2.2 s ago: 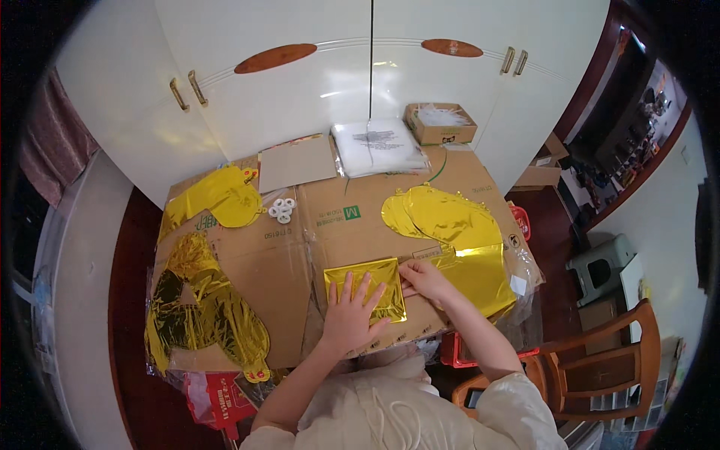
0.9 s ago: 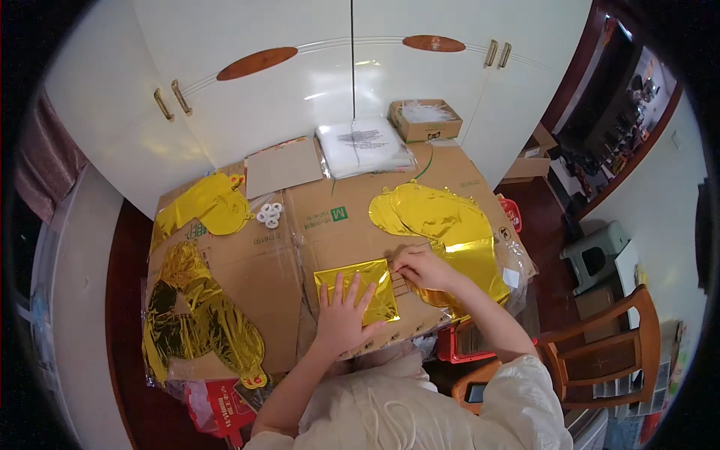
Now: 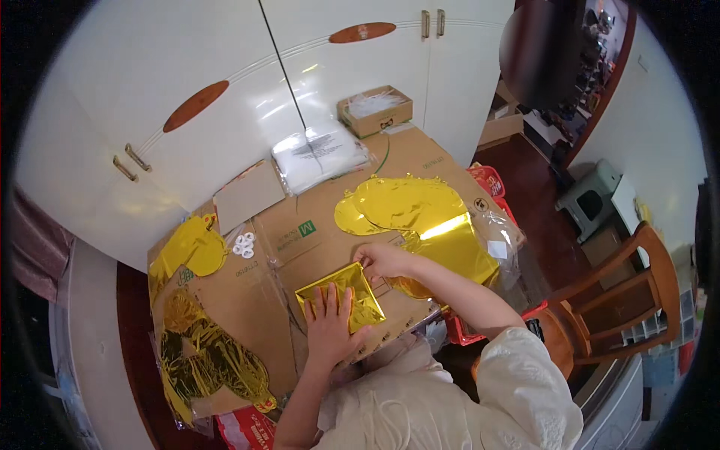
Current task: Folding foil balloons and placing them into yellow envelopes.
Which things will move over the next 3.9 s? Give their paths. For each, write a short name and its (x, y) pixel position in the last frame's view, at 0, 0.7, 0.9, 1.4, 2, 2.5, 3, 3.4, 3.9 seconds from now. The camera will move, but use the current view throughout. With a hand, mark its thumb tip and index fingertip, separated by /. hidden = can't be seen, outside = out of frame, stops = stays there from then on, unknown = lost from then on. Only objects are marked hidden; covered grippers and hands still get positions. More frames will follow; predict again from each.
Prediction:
right hand: (363, 275)/(357, 267) (368, 279)/(364, 266) (367, 276)/(365, 266) (370, 279)/(368, 276) (389, 291)/(375, 287) (376, 280)/(370, 273) (371, 273)/(361, 263) (374, 274)/(363, 262) (376, 276)/(367, 265)

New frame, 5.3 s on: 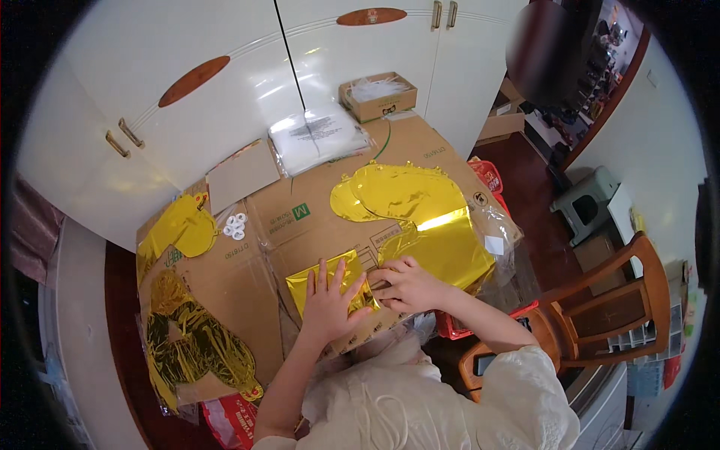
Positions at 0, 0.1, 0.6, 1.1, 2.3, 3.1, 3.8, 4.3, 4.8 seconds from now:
folded gold foil balloon: (332, 287) (332, 287) (332, 286) (332, 289) (343, 328) (340, 326) stops
stack of flat gold foil balloons: (429, 210) (429, 210) (429, 210) (429, 210) (429, 210) (421, 206) (420, 196) (426, 186) (425, 201)
left hand: (369, 309)/(363, 274) (369, 309)/(362, 274) (369, 309)/(354, 269) (369, 311)/(358, 273) (373, 367)/(375, 320) (367, 359)/(373, 318) (368, 357)/(378, 314) stops
right hand: (387, 304)/(376, 296) (385, 304)/(375, 296) (383, 294)/(370, 285) (379, 325)/(370, 311) (380, 343)/(375, 345) (407, 219)/(407, 194) (400, 274)/(393, 237) (389, 235)/(388, 205) (402, 326)/(399, 318)

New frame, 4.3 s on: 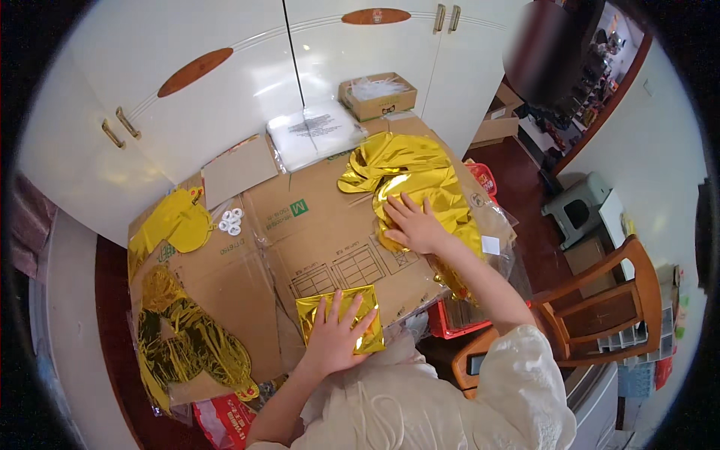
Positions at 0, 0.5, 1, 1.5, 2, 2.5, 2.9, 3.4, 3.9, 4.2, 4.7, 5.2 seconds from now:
right hand: (387, 234)/(386, 203) (400, 324)/(397, 317) (379, 330)/(375, 341) (386, 340)/(381, 338) (380, 347)/(381, 349) (379, 342)/(378, 341) (388, 333)/(378, 339) (382, 336)/(377, 341) (381, 336)/(379, 339) (380, 333)/(377, 340) (378, 334)/(380, 336) (381, 346)/(378, 342)

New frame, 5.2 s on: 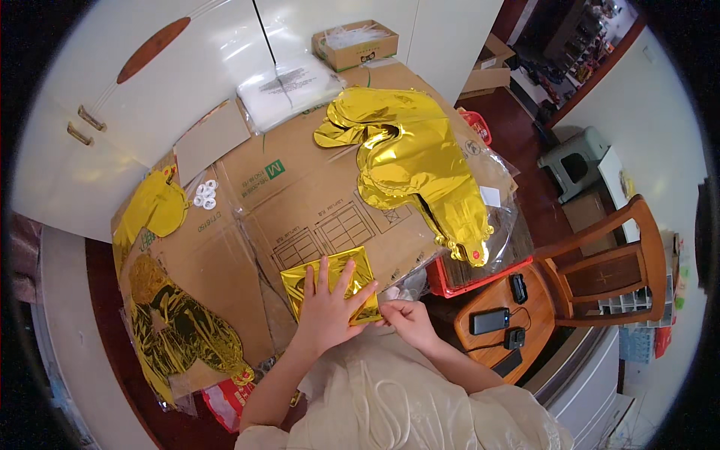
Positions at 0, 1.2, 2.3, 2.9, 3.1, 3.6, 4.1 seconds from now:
folded gold foil balloon: (330, 288) (331, 289) (330, 287) (321, 259) stops
left hand: (364, 324)/(374, 284) (369, 315)/(364, 274) (373, 308)/(344, 259) (337, 270)/(301, 231) (333, 281)/(294, 237) (310, 295)/(274, 243) (349, 289)/(320, 237)
right hand: (377, 313)/(373, 308) (379, 314)/(395, 306) (350, 283)/(342, 247) (342, 252)/(330, 219) (342, 253)/(329, 220) (343, 270)/(331, 221) (354, 282)/(330, 221)

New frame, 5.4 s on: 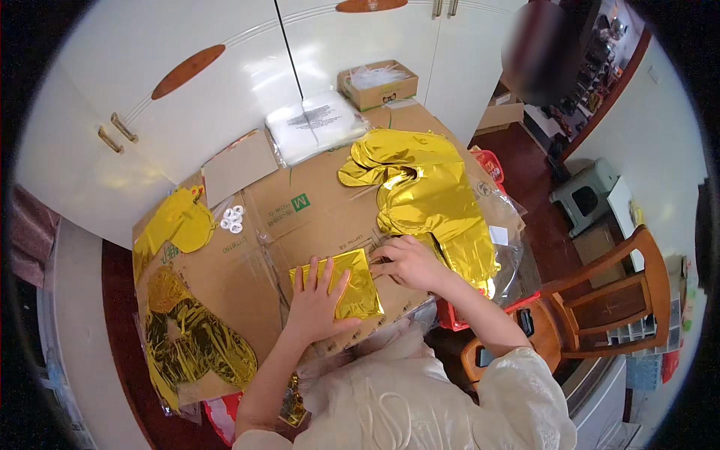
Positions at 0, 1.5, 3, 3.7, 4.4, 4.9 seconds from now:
right hand: (390, 273)/(373, 270) (363, 263)/(360, 250) (367, 264)/(364, 251) (378, 280)/(370, 270) (383, 279)/(373, 269) (374, 268)/(369, 259)

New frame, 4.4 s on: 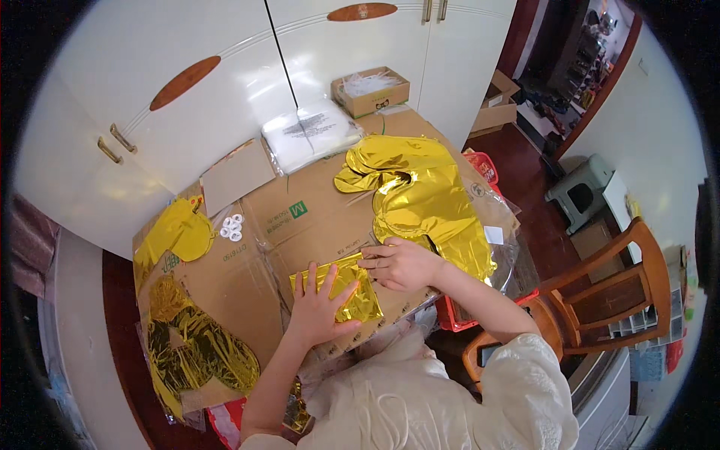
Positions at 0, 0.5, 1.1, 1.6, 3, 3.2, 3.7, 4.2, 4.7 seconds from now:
left hand: (358, 323)/(355, 283) (357, 324)/(355, 283) (358, 323)/(354, 282) (358, 324)/(340, 276) (370, 309)/(353, 262) (370, 309)/(352, 262) (369, 309)/(351, 262) (365, 305)/(354, 264) (363, 304)/(359, 267)
right hand: (381, 282)/(371, 272) (372, 272)/(367, 262) (364, 279)/(362, 260) (367, 286)/(360, 250) (381, 299)/(374, 292) (375, 299)/(372, 302) (371, 300)/(370, 305) stops

